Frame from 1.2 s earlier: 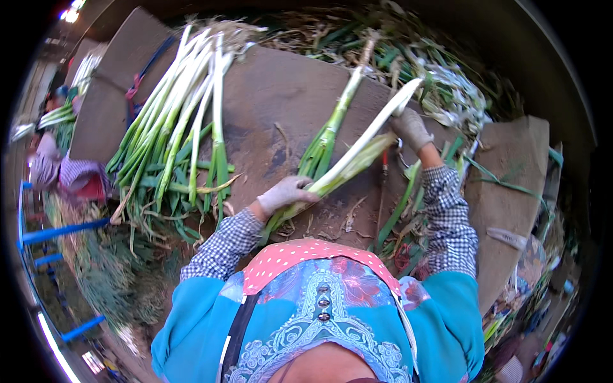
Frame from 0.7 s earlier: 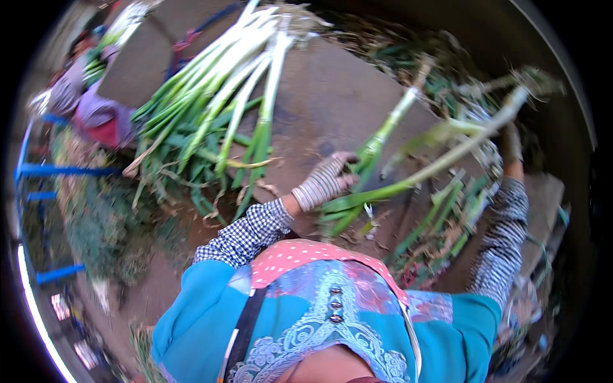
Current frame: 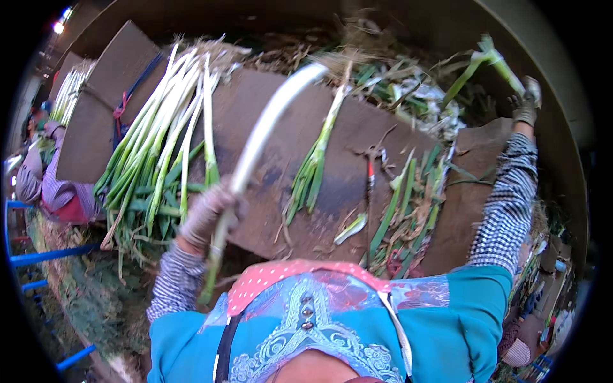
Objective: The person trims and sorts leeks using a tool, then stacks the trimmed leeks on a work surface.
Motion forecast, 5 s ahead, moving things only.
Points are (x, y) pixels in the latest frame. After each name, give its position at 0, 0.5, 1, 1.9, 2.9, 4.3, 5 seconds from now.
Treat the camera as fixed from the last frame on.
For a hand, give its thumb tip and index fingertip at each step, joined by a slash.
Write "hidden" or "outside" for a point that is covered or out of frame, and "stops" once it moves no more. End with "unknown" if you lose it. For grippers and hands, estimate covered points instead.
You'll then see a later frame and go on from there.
long white leek: (244, 168) (150, 146) stops
leek with green leaves and roots: (326, 134) (326, 134) (325, 159) (322, 146) (303, 140) (232, 203) (139, 186)
red-handled trimming tool: (371, 168) (371, 168) (334, 230) (339, 159) (335, 159) (340, 192) (340, 192)
green and white outer leek leaf: hidden hidden hidden hidden hidden (447, 105) (407, 126)
left hand: (236, 196)/(247, 187) (311, 162)/(301, 141) (314, 184)/(313, 168) (306, 190)/(305, 171) (263, 168)/(258, 156) (209, 237)/(206, 215) (133, 201)/(130, 185)
right hand: (523, 86)/(518, 84) (366, 186)/(391, 164) (334, 234)/(342, 202) (337, 165)/(347, 146) (336, 168)/(339, 147) (486, 84)/(488, 89) (452, 78)/(452, 87)

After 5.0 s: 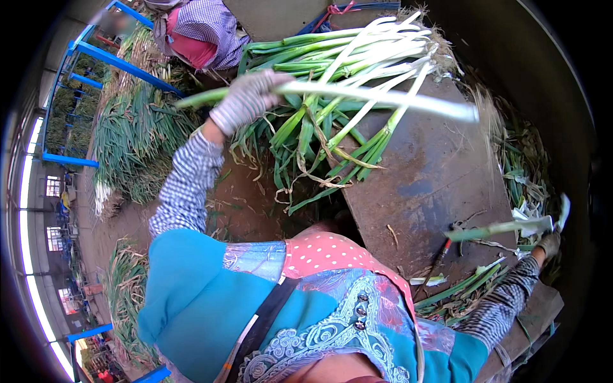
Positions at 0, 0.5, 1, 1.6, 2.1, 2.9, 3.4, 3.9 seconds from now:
leek with green leaves and roots: (335, 92) (335, 42) hidden hidden hidden hidden hidden hidden
red-handled trimming tool: (447, 244) (447, 244) (447, 244) (454, 242) (456, 237) (432, 313) (414, 244) (395, 209)
green and white outer leek leaf: (508, 228) (502, 249) (502, 249) (502, 249) (502, 249) hidden hidden hidden
clump of leek leaf trimmings: (465, 292) (465, 292) (465, 292) (465, 292) (465, 292) (463, 308) (457, 313) (457, 313)
left hand: (294, 94)/(304, 78) (349, 81)/(350, 47) (345, 76)/(344, 46) (366, 97)/(377, 74) (366, 298)/(383, 300) (458, 264)/(471, 262) (389, 203)/(397, 183) (339, 152)/(340, 141)
right hand: (559, 226)/(553, 231) (311, 163)/(316, 150) (307, 169)/(310, 162) (461, 242)/(474, 248) (438, 240)/(456, 236) (420, 308)/(436, 310) (407, 239)/(417, 229) (405, 214)/(411, 200)

